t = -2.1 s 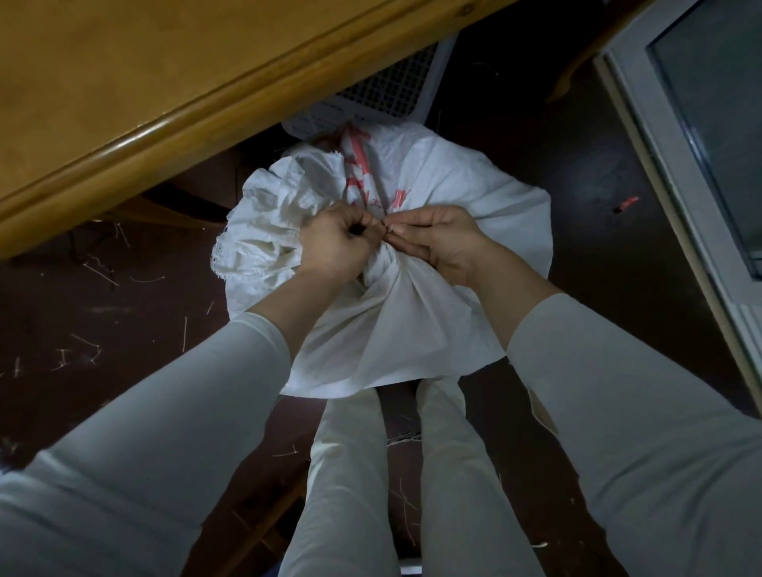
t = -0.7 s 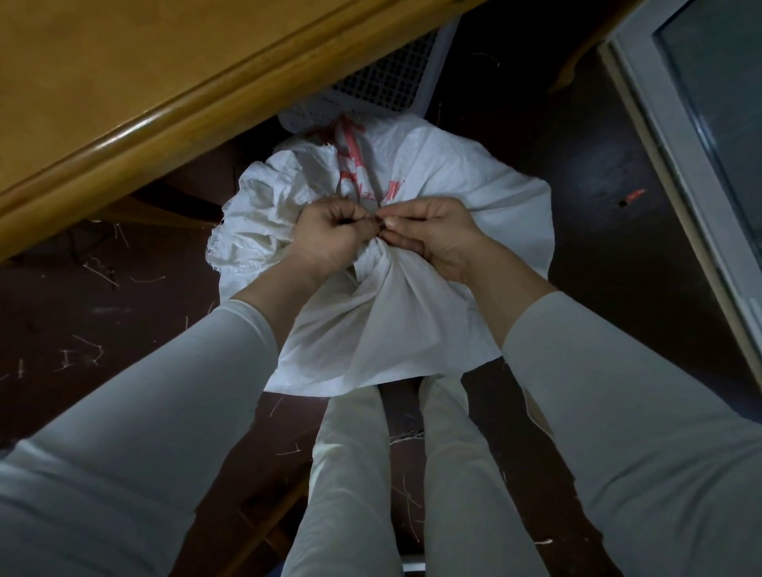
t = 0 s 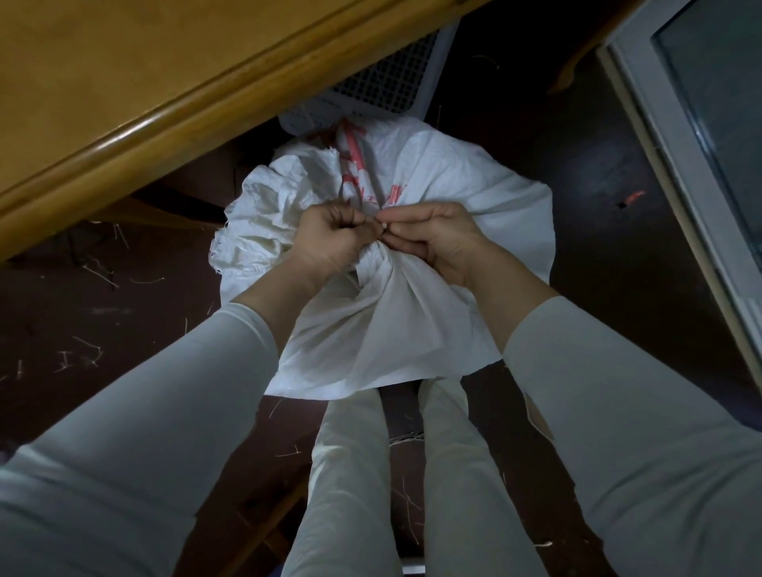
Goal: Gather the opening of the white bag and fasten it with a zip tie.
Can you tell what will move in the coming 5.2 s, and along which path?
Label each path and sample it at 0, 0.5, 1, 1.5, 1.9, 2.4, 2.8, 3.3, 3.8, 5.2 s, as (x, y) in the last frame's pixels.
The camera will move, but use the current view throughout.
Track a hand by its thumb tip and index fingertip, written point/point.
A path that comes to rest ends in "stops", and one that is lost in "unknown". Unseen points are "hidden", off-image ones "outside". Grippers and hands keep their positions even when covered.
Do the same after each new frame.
white woven bag: (385, 269) (388, 271) (387, 269) (386, 269) (384, 267) (375, 257) (378, 258) (376, 277) (387, 281) (376, 267)
white zip tie: (383, 227) (390, 233) (390, 234) (387, 235) (377, 231) (379, 211) (370, 218) (366, 234) (381, 236) (347, 247)
left hand: (380, 229)/(379, 230) (386, 231)/(385, 238) (385, 234)/(382, 234) (382, 227)/(382, 231) (378, 231)/(372, 228) (368, 211)/(358, 205) (352, 254)/(359, 213) (364, 241)/(366, 225) (390, 247)/(389, 234) (331, 252)/(335, 258)
right hand: (388, 233)/(377, 214) (399, 226)/(393, 210) (394, 230)/(391, 232) (393, 221)/(391, 219) (380, 227)/(364, 225) (394, 196)/(385, 201) (381, 196)/(368, 201) (383, 225)/(397, 246) (422, 246)/(399, 268) (355, 252)/(377, 243)

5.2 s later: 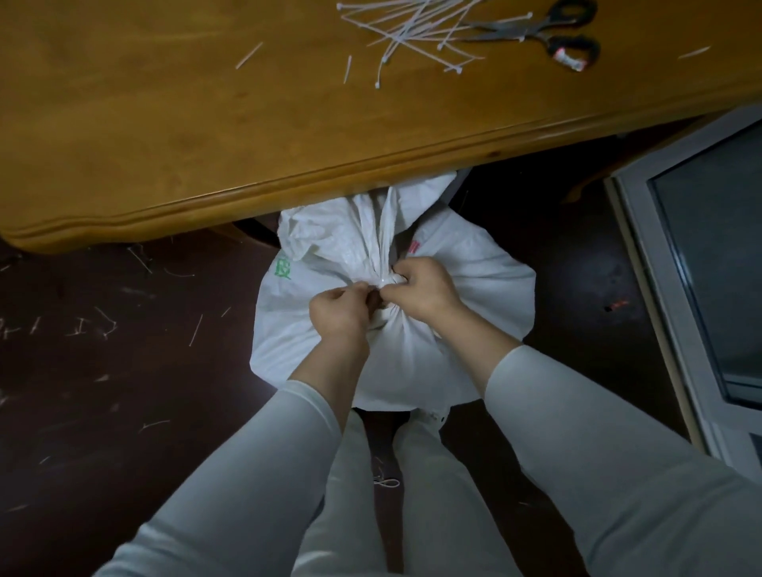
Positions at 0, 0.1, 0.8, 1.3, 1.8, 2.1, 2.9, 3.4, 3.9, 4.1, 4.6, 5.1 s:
black-handled scissors: (538, 30) (538, 30) (538, 30) (538, 30) (538, 30) (538, 30) (544, 29) (595, 29) (474, 166) (446, 207) (453, 273) (418, 300)
white zip tie: (379, 289) (383, 289) (396, 286) (393, 281) (385, 271) (385, 276) (399, 255) hidden hidden hidden hidden (377, 251)
left hand: (367, 290)/(371, 295) (375, 287)/(378, 293) (392, 286)/(395, 291) (389, 283)/(393, 287) (382, 271)/(388, 279) (374, 271)/(385, 280) (381, 230)/(358, 229) (433, 171)/(422, 162) (456, 131)/(471, 142) (426, 185)/(444, 178) (331, 221)/(346, 224) (370, 248)/(372, 246)
right hand: (384, 294)/(403, 292) (388, 294)/(405, 295) (399, 288)/(414, 300) (394, 279)/(403, 289) (387, 272)/(405, 287) (394, 274)/(404, 286) (593, 60)/(579, 41) (607, 55)/(608, 70) (535, 170)/(543, 153) (509, 204)/(486, 214) (462, 269)/(445, 317) (409, 290)/(415, 343)

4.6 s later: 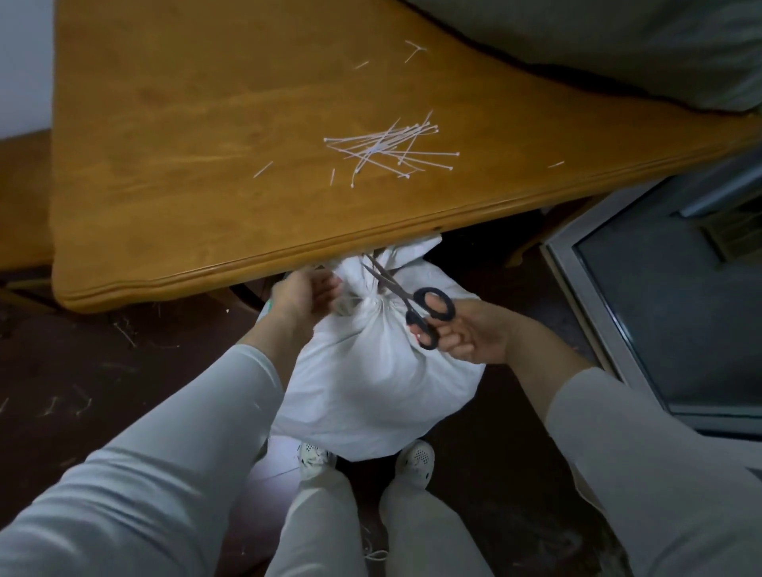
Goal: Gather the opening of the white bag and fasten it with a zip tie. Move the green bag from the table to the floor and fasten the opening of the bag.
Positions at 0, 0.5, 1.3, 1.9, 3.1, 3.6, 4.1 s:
green woven bag: (619, 45) (619, 45) (619, 45) (619, 45) (619, 45) (619, 45) outside
black-handled scissors: (411, 302) (390, 330) (362, 318) (380, 266) (368, 173) hidden hidden
left hand: (324, 276)/(335, 278) (351, 300)/(353, 298) (339, 311)/(341, 314) (320, 223)/(321, 221) (392, 130)/(398, 135) outside unknown
right hand: (415, 298)/(409, 335) (382, 322)/(390, 365) (350, 328)/(372, 342) (365, 298)/(389, 304) (480, 159)/(471, 159) outside outside

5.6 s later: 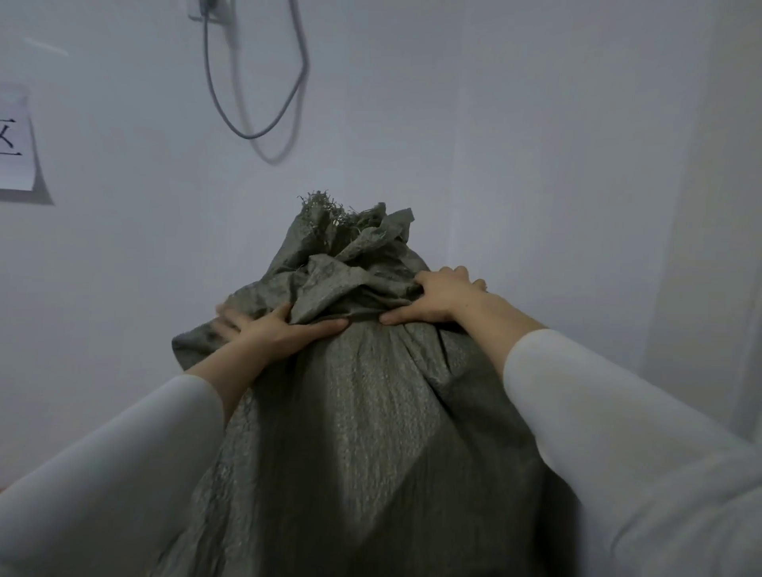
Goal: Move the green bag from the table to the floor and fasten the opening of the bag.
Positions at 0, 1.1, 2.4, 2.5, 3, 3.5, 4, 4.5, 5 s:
green woven bag: (363, 416) (358, 408) (379, 385) (380, 384) (385, 386) (377, 372) (380, 368) (382, 343) (403, 364)
left hand: (352, 320)/(292, 305) (319, 343)/(292, 327) (345, 313)/(287, 283) (348, 315)/(268, 281) (352, 323)/(324, 303) (348, 314)/(314, 291) (345, 313)/(317, 295) (317, 251)/(293, 232) (54, 19)/outside
right hand: (379, 320)/(412, 287) (398, 301)/(422, 296) (448, 273)/(448, 240) (446, 279)/(438, 269) (450, 297)/(449, 293) (449, 276)/(452, 277) (454, 288)/(452, 287) (458, 225)/(458, 224) outside

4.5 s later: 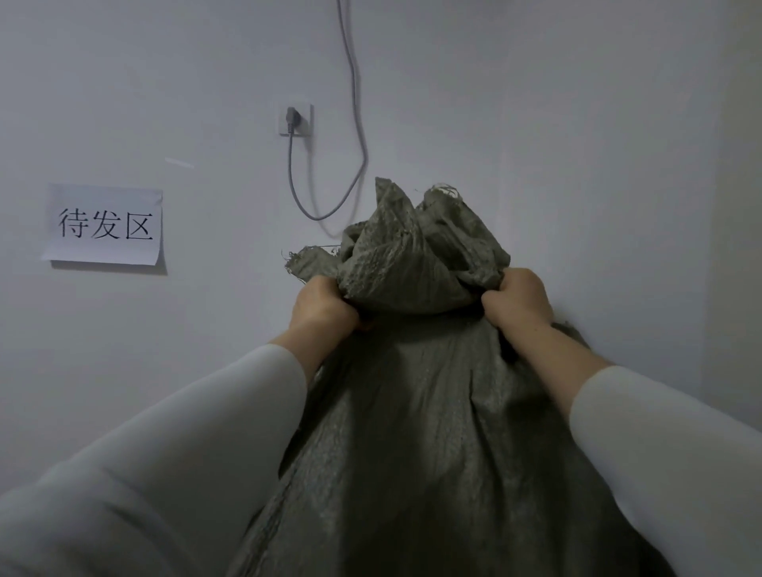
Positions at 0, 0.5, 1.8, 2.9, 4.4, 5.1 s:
green woven bag: (429, 404) (398, 520) hidden hidden hidden hidden
left hand: (371, 323)/(352, 308) (251, 237)/(222, 185) unknown
right hand: (494, 300)/(494, 300) (615, 147)/(608, 141) unknown

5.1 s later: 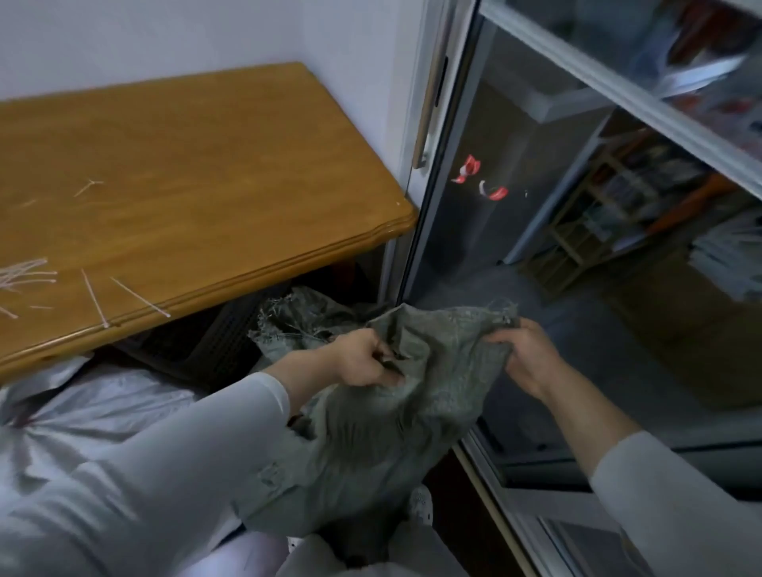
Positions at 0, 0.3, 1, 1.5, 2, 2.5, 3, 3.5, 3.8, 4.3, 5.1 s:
green woven bag: (375, 416) (407, 421) (421, 383) (399, 397) (385, 388) (391, 388) (393, 385) (378, 385) (374, 384) (361, 383) (364, 369)
left hand: (405, 382)/(397, 385) (424, 360)/(435, 358) (433, 287)/(423, 268) (445, 313)/(433, 312) (392, 365)/(385, 329) (406, 355)/(405, 342) (394, 332)/(396, 321) (390, 318)/(384, 318) (395, 311)/(399, 306) (359, 338)/(346, 303) (350, 288)/(360, 282)
right hand: (479, 340)/(471, 328) (526, 328)/(532, 342) (525, 264)/(525, 251) (420, 362)/(436, 292) (437, 340)/(441, 330) (449, 345)/(445, 338) (457, 349)/(448, 342) (439, 330)/(443, 327) (409, 351)/(401, 318) (401, 340)/(406, 329) (398, 326)/(402, 309)

